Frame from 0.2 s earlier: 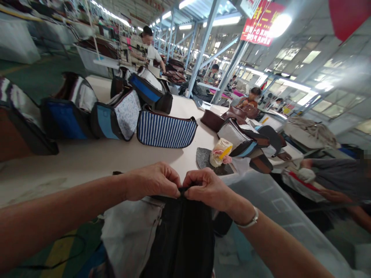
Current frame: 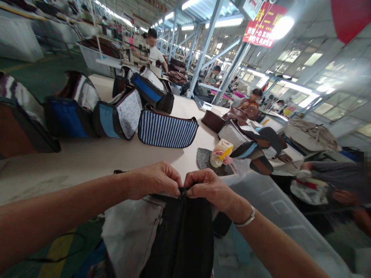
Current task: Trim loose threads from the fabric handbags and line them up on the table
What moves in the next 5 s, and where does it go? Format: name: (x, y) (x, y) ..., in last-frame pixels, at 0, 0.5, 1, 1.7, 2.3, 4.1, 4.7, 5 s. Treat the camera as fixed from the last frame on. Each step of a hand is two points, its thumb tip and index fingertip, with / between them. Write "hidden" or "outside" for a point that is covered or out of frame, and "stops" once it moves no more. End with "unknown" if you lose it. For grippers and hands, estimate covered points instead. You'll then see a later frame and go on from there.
black handbag with blue striped panel: (169, 234) (170, 234) (171, 236) (184, 262) outside (182, 216) outside outside
left hand: (180, 196)/(178, 197) (179, 192)/(176, 196) (178, 192)/(177, 196) (194, 218)/(182, 222) (133, 238)/(148, 235) (161, 236)/(145, 241) (168, 207)/(158, 233) (159, 237)/(134, 246)
right hand: (188, 196)/(187, 195) (189, 194)/(188, 193) (191, 190)/(188, 193) (223, 200)/(202, 204) (181, 255)/(186, 239) (183, 258)/(174, 239) (175, 248)/(181, 251) (169, 249)/(191, 250)

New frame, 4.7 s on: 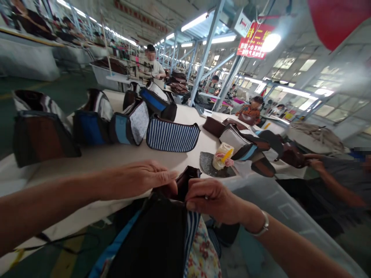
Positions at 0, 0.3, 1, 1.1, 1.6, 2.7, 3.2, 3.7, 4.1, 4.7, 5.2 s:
black handbag with blue striped panel: (161, 232) (160, 235) (163, 235) (164, 234) (169, 233) (177, 208) (193, 200) (181, 194) (199, 211) (161, 257) (170, 243)
left hand: (180, 182)/(173, 204) (176, 200)/(158, 208) (177, 205)/(163, 206) (179, 205)/(163, 205) (181, 198)/(168, 203) (186, 180)/(177, 185) unknown
right hand: (186, 208)/(190, 214) (183, 209)/(198, 215) (178, 210)/(195, 210) (177, 213)/(196, 210) (185, 211)/(205, 210) (190, 193)/(200, 196) (179, 203)/(187, 194) (212, 204)/(221, 202) (196, 186)/(207, 195) (205, 224)/(197, 205) (201, 208)/(198, 196)

